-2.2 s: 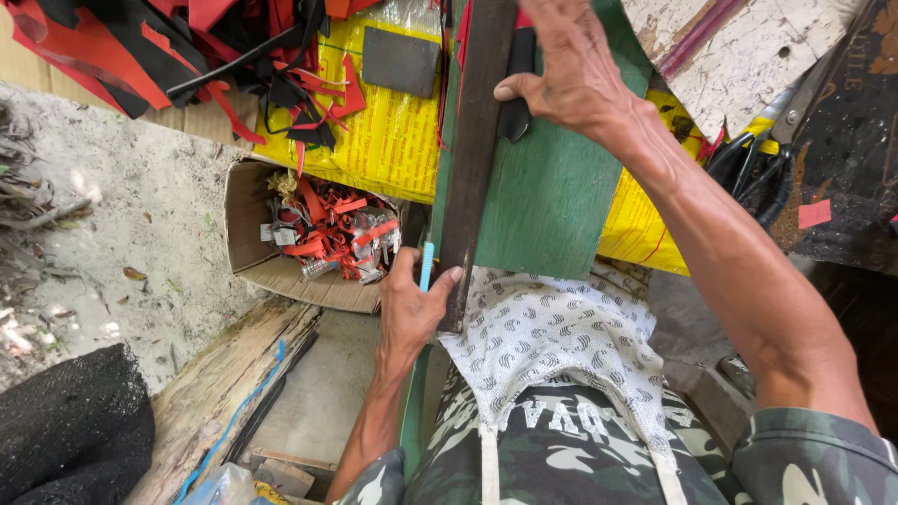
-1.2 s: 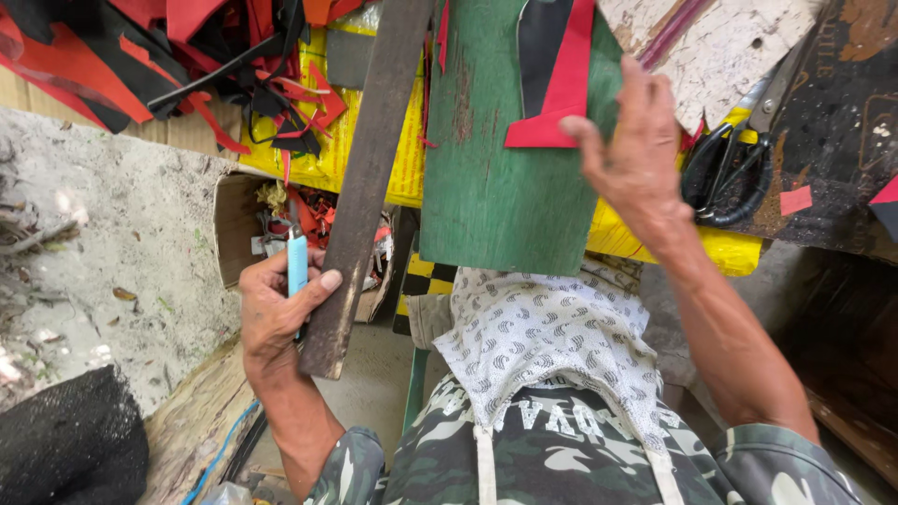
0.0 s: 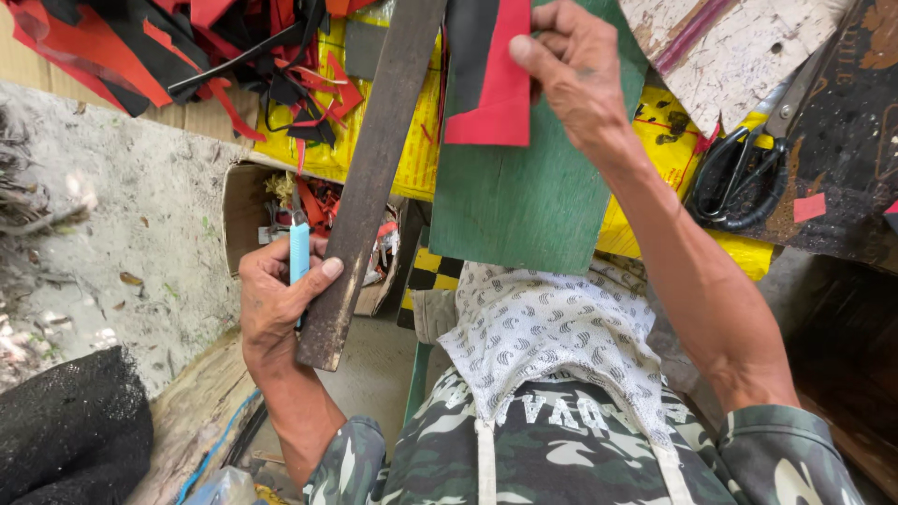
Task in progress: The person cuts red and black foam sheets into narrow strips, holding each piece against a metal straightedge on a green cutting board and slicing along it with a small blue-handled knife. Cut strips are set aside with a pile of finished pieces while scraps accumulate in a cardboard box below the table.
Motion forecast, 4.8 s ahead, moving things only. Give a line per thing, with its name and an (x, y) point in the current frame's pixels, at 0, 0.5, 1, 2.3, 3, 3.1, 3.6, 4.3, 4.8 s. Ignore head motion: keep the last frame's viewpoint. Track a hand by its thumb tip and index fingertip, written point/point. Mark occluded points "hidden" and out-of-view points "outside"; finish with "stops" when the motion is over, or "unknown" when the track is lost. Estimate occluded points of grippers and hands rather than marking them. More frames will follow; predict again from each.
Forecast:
dark metal straightedge: (377, 147) (383, 143) (419, 144) (477, 143) stops
blue-handled knife: (299, 250) (306, 246) (349, 254) (420, 262) stops
crimson and black foam piece: (491, 70) (495, 58) (494, 64) (518, 74) (515, 71) (514, 71) (519, 64) stops
left hand: (335, 265)/(328, 251) (340, 263)/(335, 250) (375, 267)/(376, 258) (446, 261)/(441, 282) stops
right hand: (511, 45)/(510, 30) (530, 42)/(542, 16) (524, 80)/(540, 29) (515, 107)/(498, 3) (517, 110)/(493, 2) (514, 108)/(490, 1) (549, 5)/outside outside/(557, 15) (545, 8)/(556, 2)

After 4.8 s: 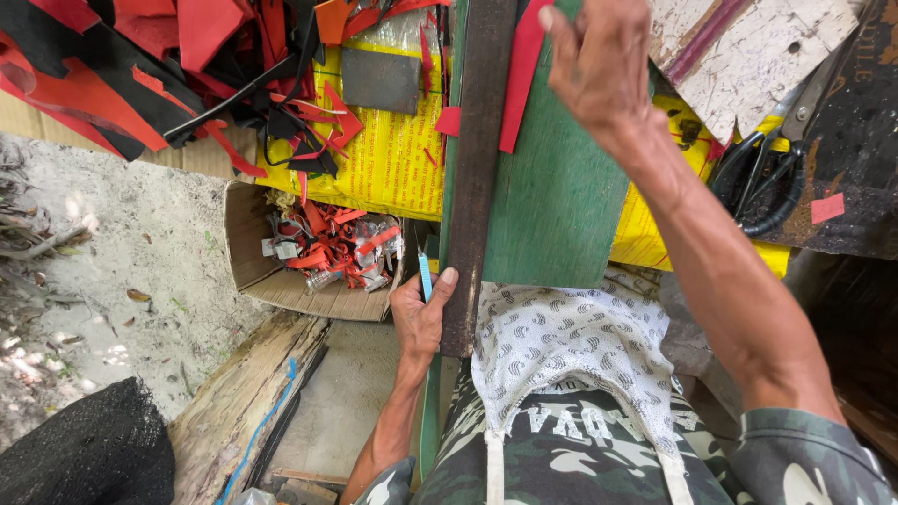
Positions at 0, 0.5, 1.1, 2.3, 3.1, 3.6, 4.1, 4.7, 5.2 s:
blue-handled knife: (425, 275) (424, 274) (423, 277) (461, 42) (463, 45) (462, 71) (460, 110) (452, 197) (462, 48)
left hand: (451, 272)/(448, 296) (450, 274)/(445, 300) (450, 274)/(436, 304) (461, 54)/(461, 40) (458, 50)/(464, 45) (461, 81)/(461, 77) (458, 123)/(455, 109) (449, 213)/(448, 192) (462, 60)/(464, 38)
right hand: (543, 15)/(554, 8) (480, 140)/(484, 10) (487, 154)/(481, 16) (496, 145)/(481, 15) (494, 150)/(481, 16) (495, 147)/(485, 16) (495, 144)/(486, 7) (483, 143)/(483, 15) (498, 143)/(484, 8)

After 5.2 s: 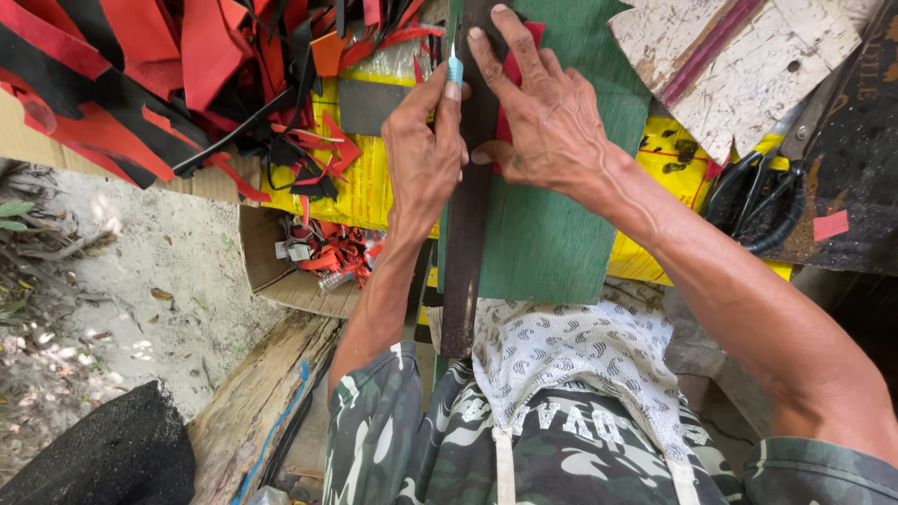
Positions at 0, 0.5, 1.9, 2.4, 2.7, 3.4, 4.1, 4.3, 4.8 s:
blue-handled knife: (455, 72) (454, 63) (449, 209) (454, 80) (455, 69) (455, 101) (448, 201) (421, 195) (319, 137)
small red foam offcut: hidden hidden hidden hidden hidden hidden (444, 145) (444, 145) (330, 123)
left hand: (455, 84)/(457, 60) (450, 71)/(463, 62) (444, 220)/(446, 198) (451, 98)/(455, 73) (453, 80)/(463, 66) (450, 114)/(453, 117) (446, 213)/(444, 196) (444, 191)/(427, 177) (360, 139)/(338, 124)
right hand: (494, 159)/(475, 33) (489, 163)/(474, 37) (487, 160)/(474, 29) (491, 159)/(476, 30) (493, 163)/(476, 36) (491, 165)/(476, 34) (490, 152)/(474, 23) (487, 149)/(474, 23) (482, 142)/outside

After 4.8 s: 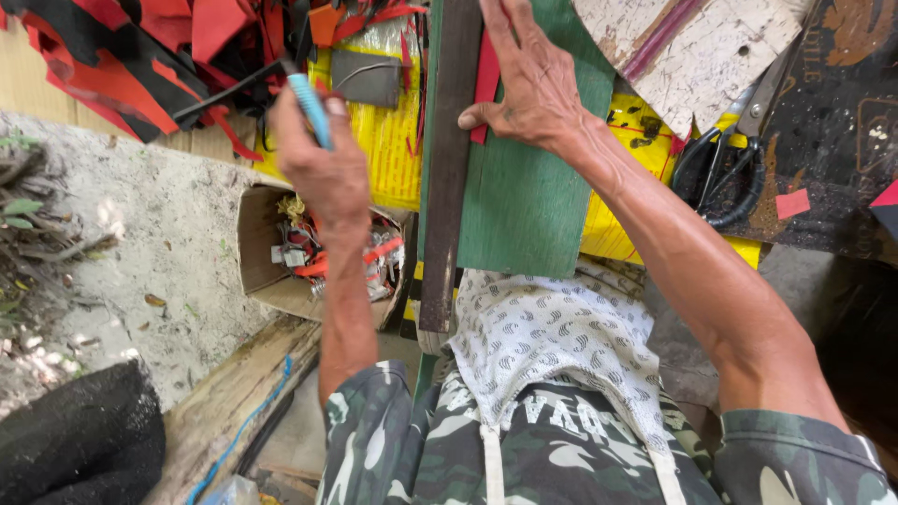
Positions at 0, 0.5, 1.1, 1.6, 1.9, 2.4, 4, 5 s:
dark metal straightedge: (448, 151) (445, 151) (424, 134) (382, 90) (384, 78) (384, 81) stops
blue-handled knife: (310, 108) (404, 270) (383, 225) (348, 213) stops
crimson and black foam piece: (485, 73) (489, 66) (521, 85) (688, 138) (885, 186) (851, 180) (867, 202) (870, 206)
small red foam offcut: (320, 91) (294, 133) stops
left hand: (348, 113)/(329, 98) (427, 282)/(410, 266) (404, 230)/(393, 234) (374, 223)/(366, 223) (371, 215)/(364, 215) (373, 216)/(363, 218) (365, 222)/(354, 225) (368, 222)/(358, 224)
right hand: (464, 127)/outside (507, 22)/(517, 4) (552, 127)/(566, 82) (706, 166)/(738, 144) outside (843, 186)/(895, 196) outside unknown

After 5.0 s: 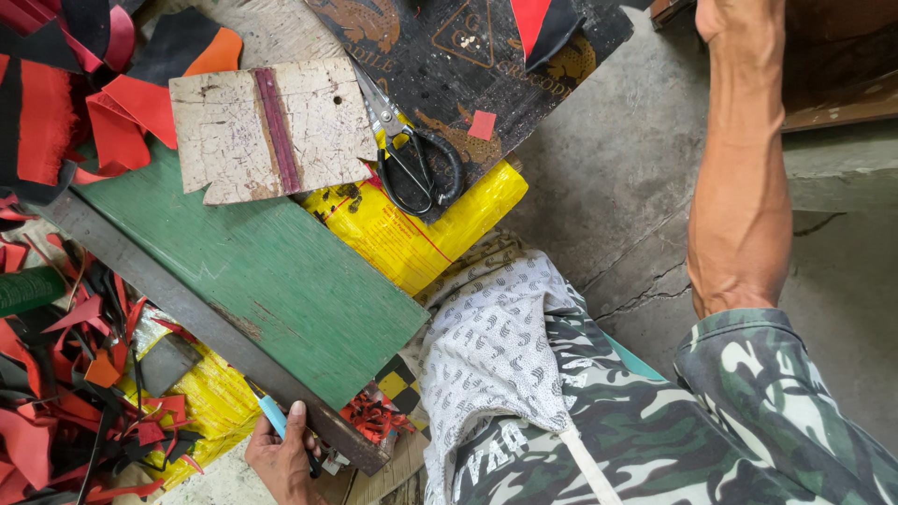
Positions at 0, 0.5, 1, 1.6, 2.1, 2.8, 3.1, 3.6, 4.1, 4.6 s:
dark metal straightedge: (206, 320) (206, 321) (206, 320) (206, 318) (212, 321) (229, 322) (224, 319) (225, 318) (234, 318) (244, 310)
blue-handled knife: (272, 414) (274, 415) (272, 413) (273, 412) (277, 410) (284, 404) (287, 406) (287, 406) (292, 406) (299, 398)
crimson and black foam piece: (558, 29) (561, 28) (568, 25) (567, 15) outside (446, 30) (380, 45) (369, 35) outside outside
left hand: (297, 404)/(294, 412) (298, 404)/(296, 411) (297, 404)/(294, 409) (299, 402)/(296, 409) (303, 400)/(297, 406) (309, 395)/(306, 404) (311, 395)/(309, 407) (312, 397)/(310, 407) (317, 397)/(314, 403) (320, 390)/(318, 390)

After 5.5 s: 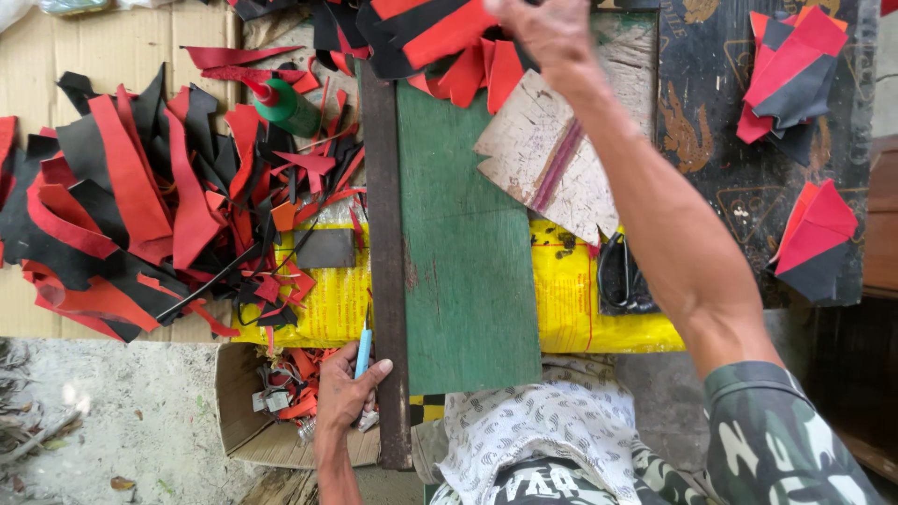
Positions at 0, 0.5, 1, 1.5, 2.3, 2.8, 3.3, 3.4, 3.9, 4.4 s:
dark metal straightedge: (387, 260) (371, 255) (360, 259) (359, 258) (361, 256) (378, 249) (361, 300) (362, 313) (391, 302) (380, 310)
blue-handled knife: (363, 351) (351, 360) (345, 360) (344, 360) (346, 358) (358, 367) (322, 388) (324, 389) (361, 382) (344, 386)
orange-red and black striped foam piece: (432, 24) (582, 199) (556, 182) (550, 183) (550, 185) (549, 182) (478, 210) (471, 217) (429, 220) (426, 225)
left hand: (388, 362)/(379, 362) (377, 371)/(365, 370) (370, 371)/(361, 370) (368, 372)/(354, 373) (371, 370)/(360, 372) (380, 371)/(369, 382) (346, 397)/(348, 383) (347, 397)/(352, 384) (382, 387)/(385, 384) (366, 393)/(368, 387)
right hand: (496, 7)/outside (620, 164)/(622, 145) (601, 148)/(602, 136) (596, 148)/(600, 138) (583, 149)/(602, 136) (580, 163)/(596, 143) (501, 235)/(502, 218) (491, 236)/(494, 234) (455, 224)/(462, 227) (462, 212)/(468, 215)

